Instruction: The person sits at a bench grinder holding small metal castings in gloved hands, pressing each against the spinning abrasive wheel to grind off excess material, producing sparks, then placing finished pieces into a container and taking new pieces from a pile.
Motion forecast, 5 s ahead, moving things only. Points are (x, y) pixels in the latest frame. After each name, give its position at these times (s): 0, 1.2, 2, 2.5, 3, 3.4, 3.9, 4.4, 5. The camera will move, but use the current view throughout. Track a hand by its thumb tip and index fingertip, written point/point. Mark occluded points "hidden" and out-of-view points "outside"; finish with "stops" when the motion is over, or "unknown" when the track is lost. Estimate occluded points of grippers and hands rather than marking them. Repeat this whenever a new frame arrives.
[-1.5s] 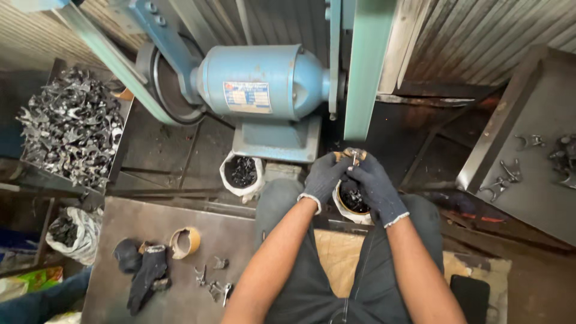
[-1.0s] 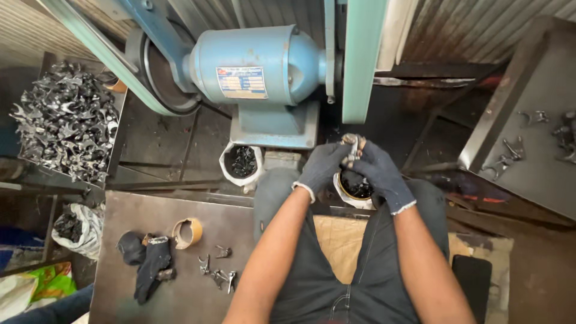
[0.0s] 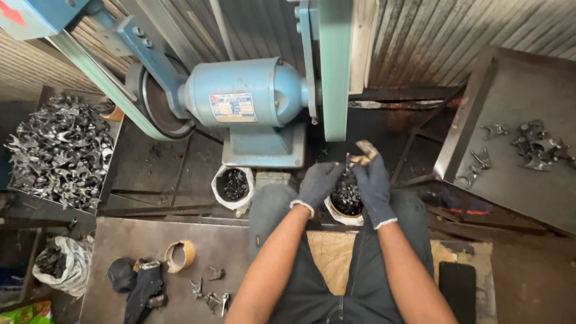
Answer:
small forked metal casting: (481, 159) (433, 159) (343, 163) (336, 153) (356, 163) (344, 150) (347, 164) (337, 151) (344, 161)
left hand: (343, 165)/(340, 173) (384, 192)/(390, 177) (338, 167)/(332, 162) (325, 158)/(323, 162) (350, 165)/(349, 164) (339, 151)/(336, 160) (342, 161)/(340, 159) (331, 156)/(332, 164) (339, 163)/(336, 162)
right hand: (355, 164)/(360, 148) (435, 152)/(437, 146) (348, 169)/(346, 169) (339, 159)/(338, 157) (362, 169)/(360, 161) (350, 152)/(345, 150) (354, 169)/(355, 164) (343, 158)/(340, 160) (348, 161)/(343, 162)

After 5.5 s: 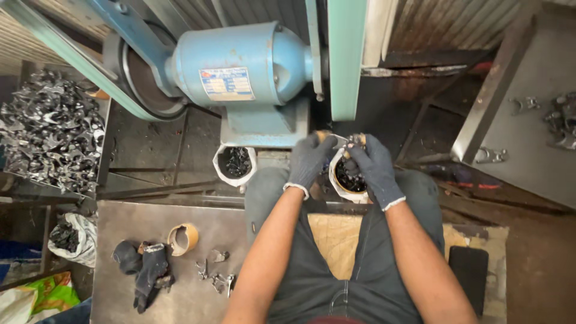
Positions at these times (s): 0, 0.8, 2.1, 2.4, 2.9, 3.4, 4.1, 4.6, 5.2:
small forked metal casting: (345, 141) (355, 128) (350, 131) (349, 131) (352, 143) (345, 140) (349, 137) (371, 115) hidden
small forked metal casting: (491, 157) (491, 157) (491, 157) (491, 157) (491, 157) (491, 157) (491, 157) (491, 157) (482, 136)
left hand: (333, 140)/(331, 139) (349, 132)/(347, 136) (353, 121)/(357, 112) (345, 140)/(350, 140) (346, 145)/(345, 150) (342, 135)/(343, 140) (343, 143)/(344, 139) (355, 136)/(357, 136) (358, 161)/(354, 156)
right hand: (352, 147)/(349, 145) (364, 129)/(363, 127) unknown

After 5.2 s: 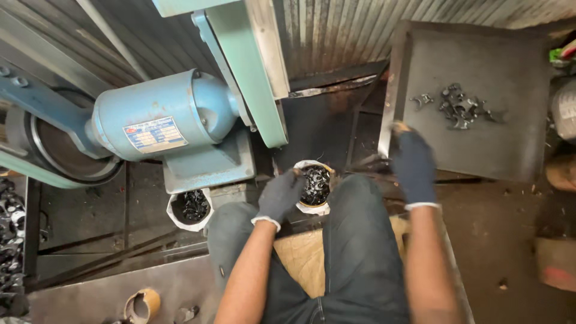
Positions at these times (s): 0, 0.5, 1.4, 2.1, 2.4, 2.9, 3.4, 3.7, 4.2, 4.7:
small forked metal casting: (397, 135) (379, 145) (293, 167) (288, 155) (313, 157) (294, 152) (293, 165) (284, 154) (295, 148) (293, 162)
left hand: (304, 179)/(300, 176) (325, 186)/(323, 179) (284, 173)/(278, 161) (281, 158)/(282, 167) (302, 160)/(300, 168) (290, 151)/(290, 156) (288, 166)/(285, 167) (279, 157)/(285, 157) (291, 152)/(292, 160) (284, 171)/(282, 161)
right hand: (394, 150)/(389, 129) (374, 148)/(378, 137) (298, 171)/(293, 170) (294, 158)/(297, 159) (316, 160)/(317, 154) (301, 150)/(296, 149) (301, 168)/(302, 163) (291, 156)/(292, 158) (301, 153)/(298, 154) (297, 167)/(292, 165)

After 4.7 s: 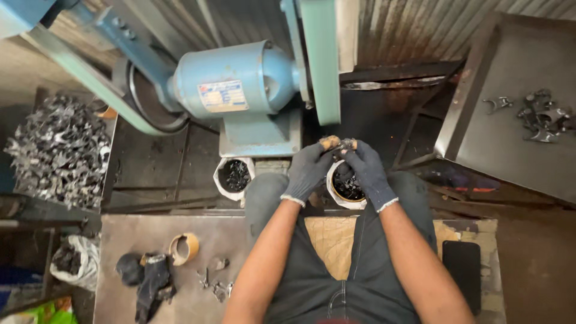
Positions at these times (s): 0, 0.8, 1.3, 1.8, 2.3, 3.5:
small forked metal casting: (343, 146) (340, 137) (354, 134) (343, 164) (333, 141) (341, 156)
left hand: (332, 154)/(331, 144) (332, 141)/(329, 148) (352, 140)/(352, 143) (339, 158)/(342, 158) (329, 143)/(335, 148) (335, 150)/(340, 160)
right hand: (346, 152)/(341, 150) (345, 140)/(344, 137) (363, 135)/(361, 132) (340, 176)/(337, 152) (332, 148)/(326, 139) (339, 166)/(333, 145)

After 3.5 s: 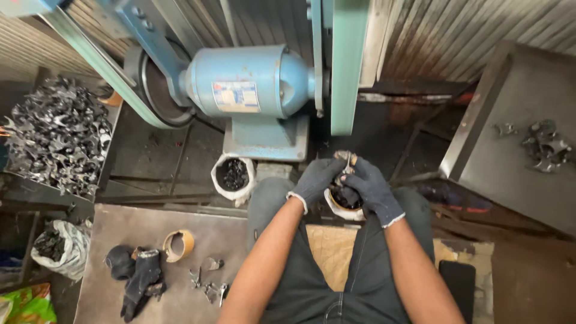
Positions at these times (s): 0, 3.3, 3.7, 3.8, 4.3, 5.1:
small forked metal casting: (506, 131) hidden hidden (368, 174) (359, 168) (372, 147)

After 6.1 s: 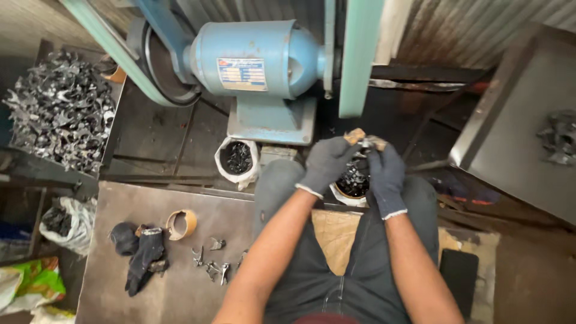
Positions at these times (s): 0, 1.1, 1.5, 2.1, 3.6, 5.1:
small forked metal casting: (367, 144) (361, 131) (353, 142) (351, 131) (355, 136) (351, 143)
left hand: (360, 146)/(351, 147) (355, 143)/(354, 143) (347, 139)/(345, 140) (345, 137)/(342, 138) (348, 140)/(357, 138) (348, 141)/(356, 143)
right hand: (370, 149)/(369, 141) (367, 137)/(359, 131) (364, 142)/(364, 136) (360, 136)/(358, 135) (349, 149)/(345, 136) (351, 153)/(346, 139)

